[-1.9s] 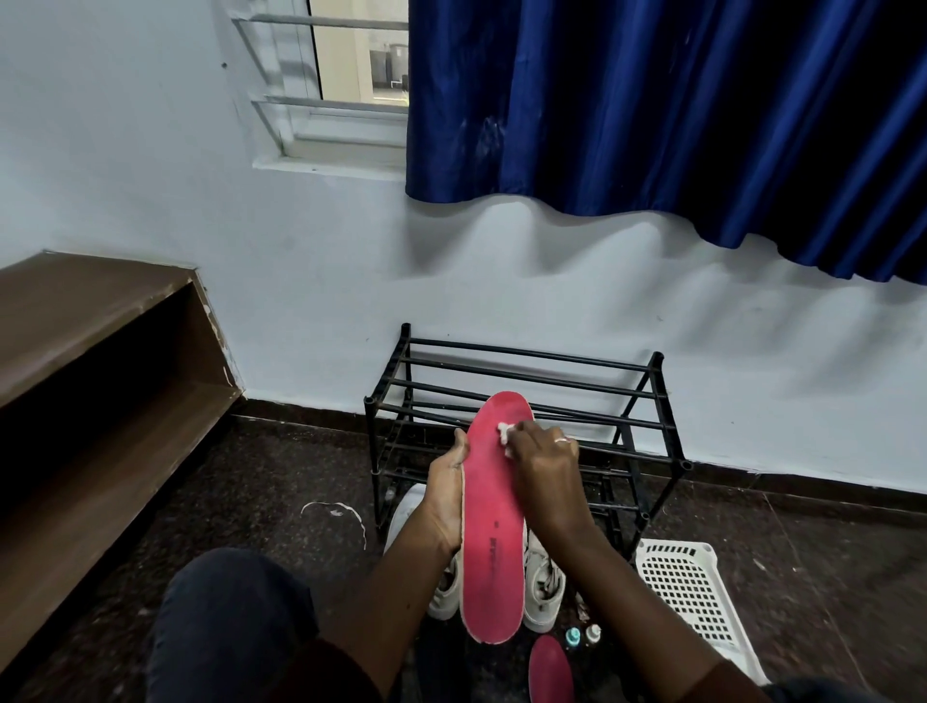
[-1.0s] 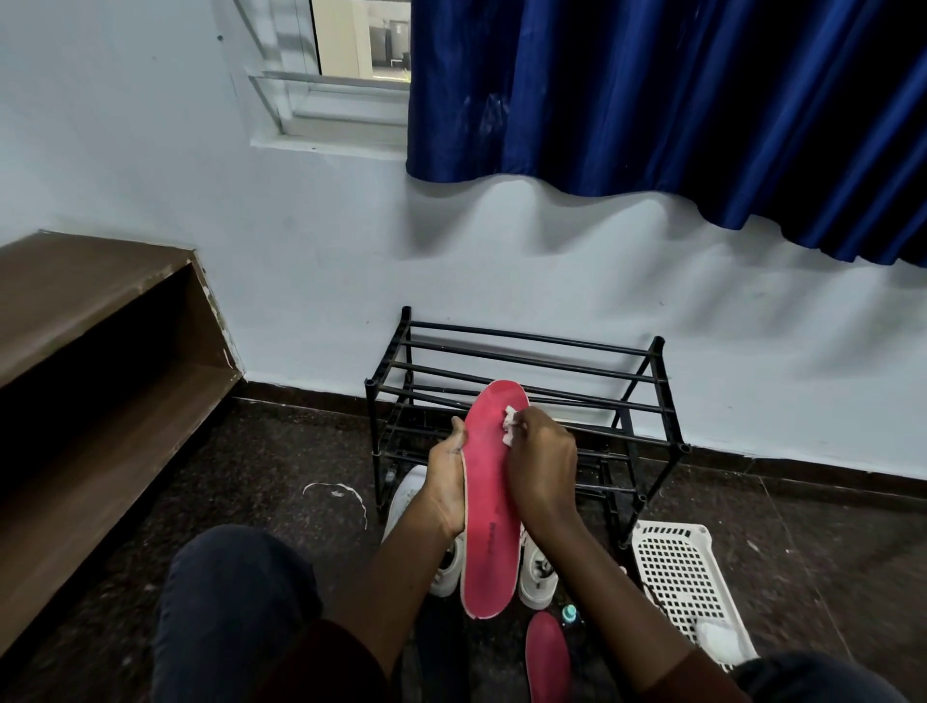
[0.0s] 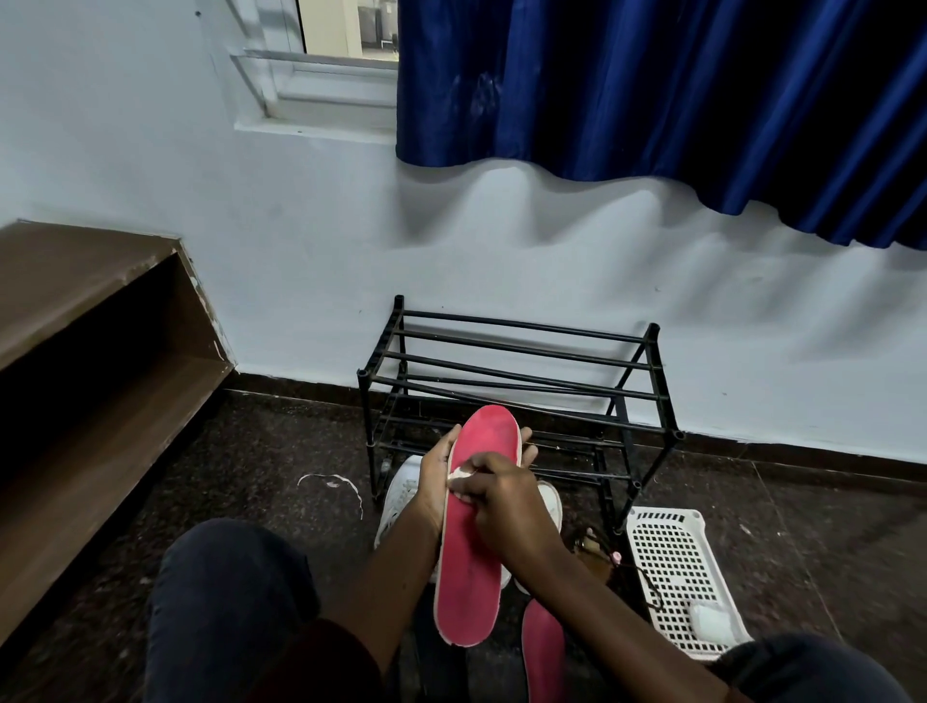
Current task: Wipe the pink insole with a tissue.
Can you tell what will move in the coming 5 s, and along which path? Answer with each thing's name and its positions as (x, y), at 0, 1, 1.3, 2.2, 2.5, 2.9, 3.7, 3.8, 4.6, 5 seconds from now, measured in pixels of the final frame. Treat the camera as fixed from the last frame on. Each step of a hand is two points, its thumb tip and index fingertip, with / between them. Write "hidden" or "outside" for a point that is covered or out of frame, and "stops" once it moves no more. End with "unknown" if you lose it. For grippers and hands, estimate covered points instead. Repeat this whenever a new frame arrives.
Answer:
pink insole: (469, 525) (473, 525) (475, 523) (478, 510) (479, 512) (483, 496) (471, 523) (474, 529) (467, 514) (471, 511)
crumpled white tissue: (459, 477) (463, 458) (505, 405) (481, 449) (478, 468) (498, 418) (474, 478) (470, 496) (455, 484) (466, 438)
left hand: (476, 429)/(523, 444) (505, 442)/(489, 452) (489, 427)/(519, 436) (456, 416)/(511, 437) (461, 415)/(508, 442) (447, 418)/(506, 433) (441, 437)/(493, 453) (446, 438)/(490, 455) (450, 421)/(508, 448) (449, 425)/(499, 437)
right hand: (477, 504)/(449, 495) (474, 459)/(458, 449) (518, 410)/(506, 402) (490, 442)/(482, 431) (493, 466)/(480, 454) (508, 426)/(500, 415) (489, 479)/(471, 468) (486, 492)/(468, 483) (478, 481)/(458, 477) (483, 439)/(466, 432)

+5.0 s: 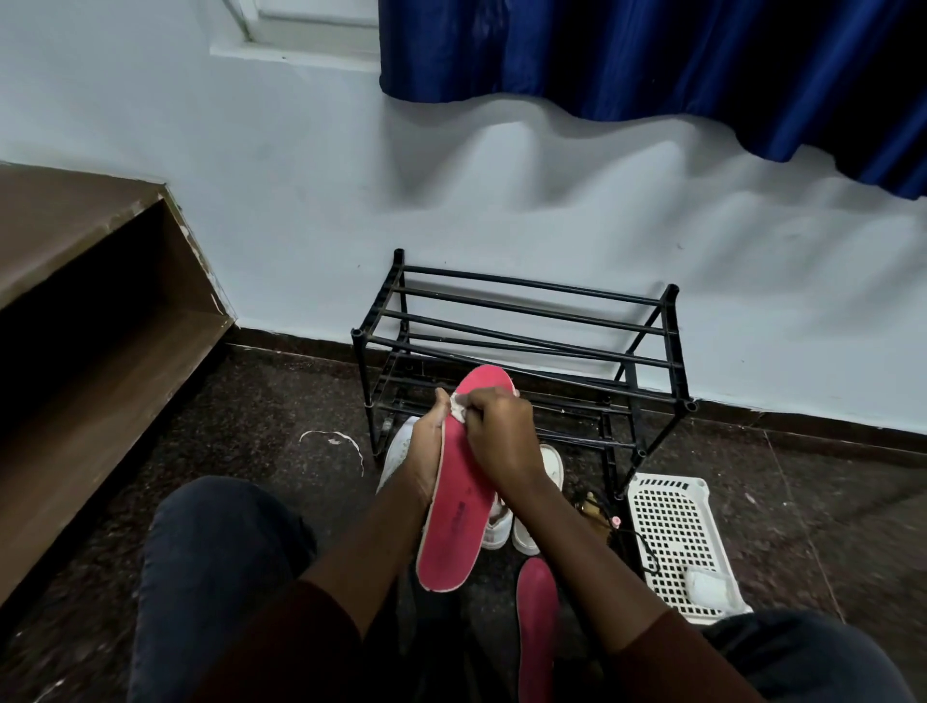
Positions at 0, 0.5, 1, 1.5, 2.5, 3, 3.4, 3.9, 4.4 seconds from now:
pink insole: (462, 481) (465, 464) (465, 448) (477, 456) (472, 468) (460, 460) (450, 466) (461, 470) (459, 451)
crumpled white tissue: (458, 407) (455, 424) (465, 397) (502, 359) (496, 364) (466, 389) (451, 392) (491, 367) (464, 414)
left hand: (442, 392)/(495, 406) (432, 364)/(506, 388) (445, 378)/(501, 392) (455, 382)/(502, 394) (463, 383)/(514, 400) (452, 383)/(502, 396) (440, 382)/(489, 394) (450, 387)/(505, 402) (441, 380)/(486, 398)
right hand: (476, 409)/(459, 400) (472, 425)/(460, 424) (485, 393)/(470, 384) (518, 407)/(510, 398) (512, 380)/(495, 380) (482, 393)/(476, 409) (466, 399)/(450, 399) (506, 380)/(490, 382) (485, 434)/(465, 429)

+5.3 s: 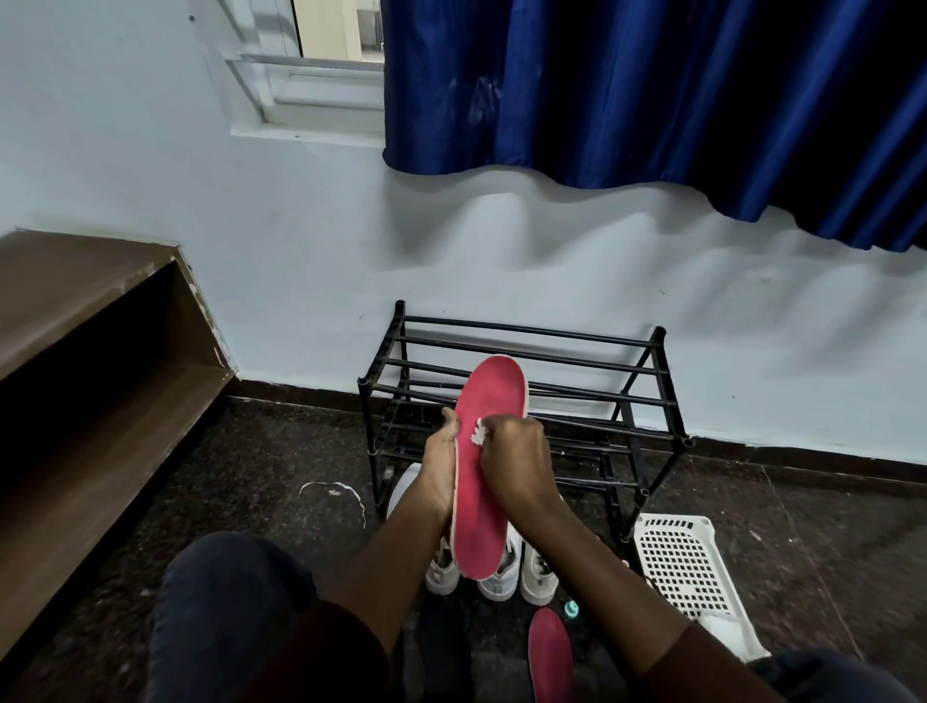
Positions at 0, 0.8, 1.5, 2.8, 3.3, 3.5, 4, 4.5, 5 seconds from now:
pink insole: (477, 468) (480, 463) (469, 461) (484, 490) (478, 481) (486, 494) (469, 508) (508, 611) (506, 667)
crumpled white tissue: (479, 432) (466, 461) (444, 522) (512, 402) (472, 505) (506, 440) (462, 577) (543, 544) (512, 687)
left hand: (446, 408)/(499, 419) (435, 399)/(510, 421) (439, 431)/(496, 445) (470, 458)/(500, 463) (453, 449)/(498, 474) (466, 458)/(501, 472) (444, 479)/(492, 504) (498, 584)/(510, 583) (493, 667)/(495, 665)
right hand: (503, 445)/(489, 456) (483, 468)/(465, 468) (460, 531)/(443, 533) (528, 419)/(513, 420) (479, 511)/(475, 525) (522, 459)/(510, 459) (484, 594)/(459, 582) (555, 551)/(550, 535) (510, 675)/(511, 668)

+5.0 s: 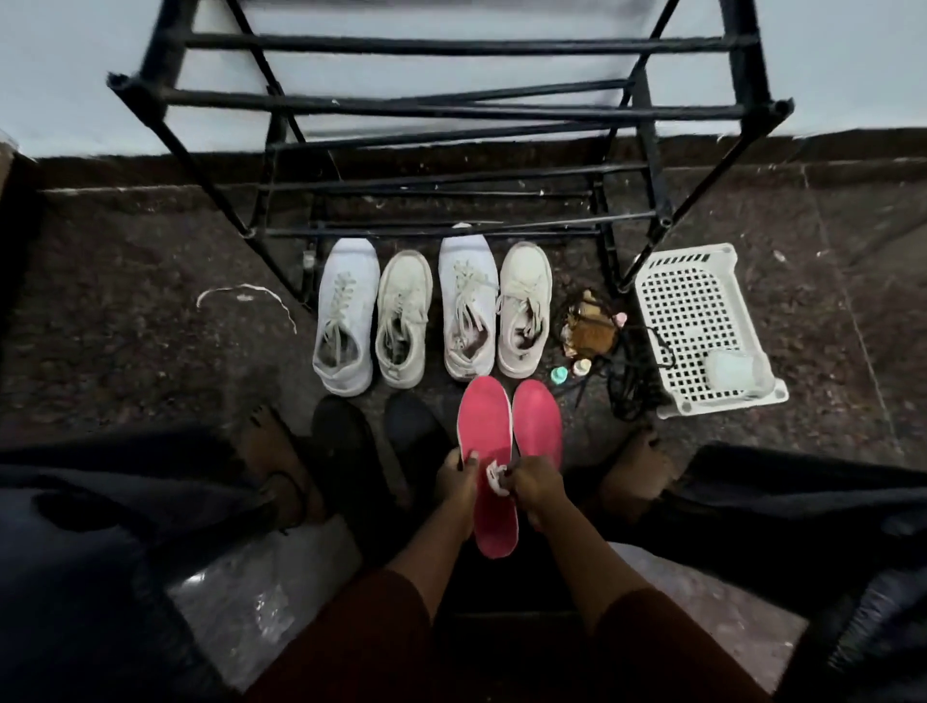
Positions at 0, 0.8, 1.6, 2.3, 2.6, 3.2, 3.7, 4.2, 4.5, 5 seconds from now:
pink insole: (488, 461) (492, 449) (485, 442) stops
pink insole: (537, 442) (537, 442) (548, 479) (429, 166) (442, 150) (449, 146) (447, 145) (425, 113) (440, 111) (411, 101)
crumpled white tissue: (497, 477) (530, 460) (565, 489) (411, 228) (371, 237) (353, 244) (344, 241) (347, 216) (376, 154) (310, 185)
left hand: (475, 456)/(477, 451) (497, 470)/(495, 453) (542, 476)/(556, 479) (378, 92)/(476, 139) (361, 89)/(468, 124) (376, 75)/(494, 116) (376, 75)/(491, 119) (334, 39)/(457, 74) (332, 44)/(445, 81) (269, 43)/(387, 72)
right hand: (493, 466)/(494, 461) (532, 455)/(542, 465) (573, 493)/(569, 489) (446, 233)/(410, 183) (404, 277)/(359, 280) (395, 269)/(347, 261) (398, 266)/(350, 252) (405, 296)/(333, 250) (414, 206)/(355, 165) (361, 225)/(319, 206)

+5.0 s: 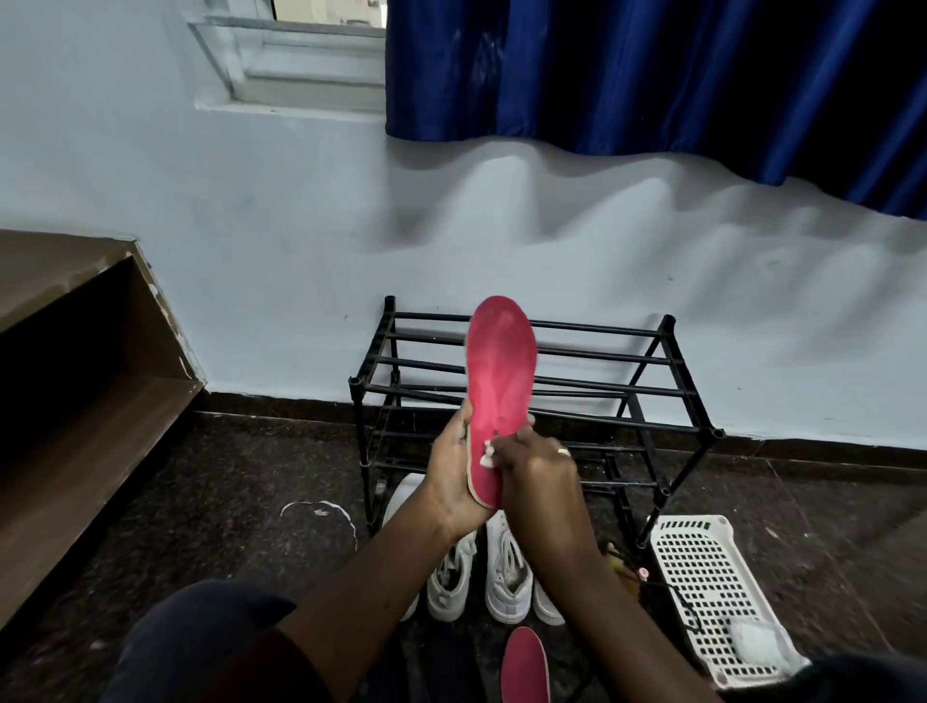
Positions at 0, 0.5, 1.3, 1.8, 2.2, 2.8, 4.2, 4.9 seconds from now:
pink insole: (500, 401) (498, 413) (508, 417) (494, 419) (508, 408) (501, 414) (504, 425) (505, 423)
crumpled white tissue: (488, 455) (469, 491) (479, 455) (473, 491) (474, 462) (473, 486) (531, 488) (556, 444)
left hand: (481, 399)/(529, 416) (478, 407)/(529, 425) (489, 414)/(532, 428) (479, 413)/(525, 432) (490, 411)/(532, 429) (484, 409)/(531, 425) (500, 412)/(544, 430) (547, 451)/(540, 434)
right hand: (509, 476)/(491, 465) (474, 495)/(463, 489) (486, 454)/(476, 449) (490, 518)/(470, 515) (484, 457)/(474, 459) (487, 503)/(471, 501) (536, 487)/(526, 484) (566, 460)/(569, 448)

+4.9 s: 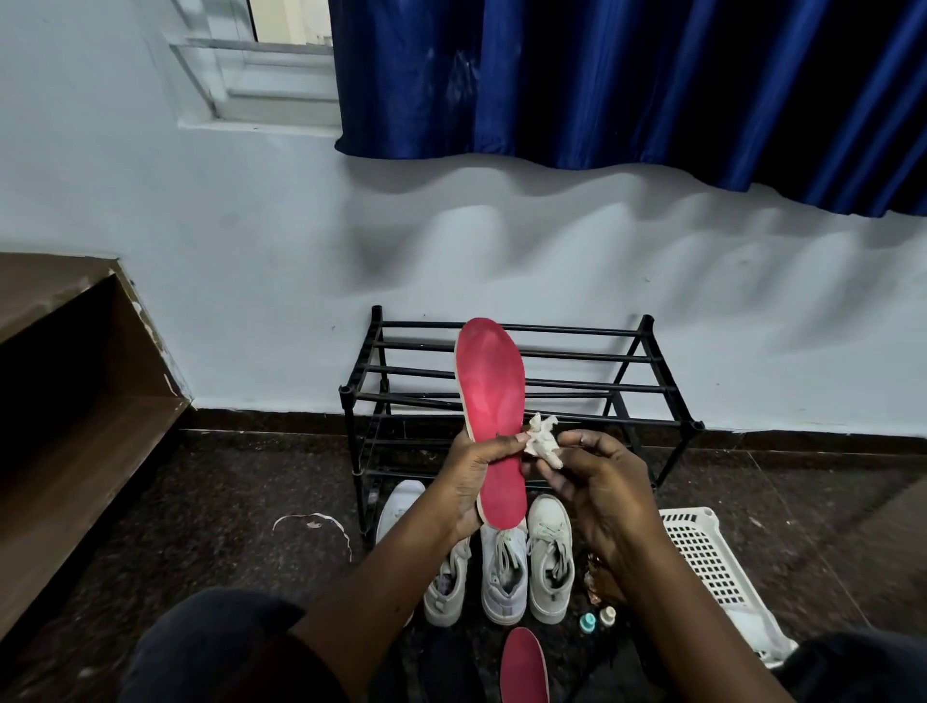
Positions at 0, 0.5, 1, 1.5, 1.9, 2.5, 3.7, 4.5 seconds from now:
pink insole: (494, 422) (496, 425) (501, 424) (498, 425) (497, 429) (494, 421) (473, 424) (477, 418)
crumpled white tissue: (543, 439) (542, 433) (550, 439) (548, 440) (504, 447) (494, 446) (464, 491) (483, 474)
left hand: (535, 446)/(528, 431) (541, 456)/(533, 438) (538, 450)/(530, 435) (533, 464)/(533, 442) (484, 409)/(541, 426) (494, 405)/(541, 412) (451, 402)/(504, 408) (455, 407)/(503, 399)
right hand: (553, 454)/(556, 442) (537, 448)/(547, 439) (555, 444)/(557, 451) (543, 442)/(551, 432) (520, 463)/(510, 433) (499, 488)/(482, 451) (469, 525)/(445, 508) (476, 500)/(460, 491)

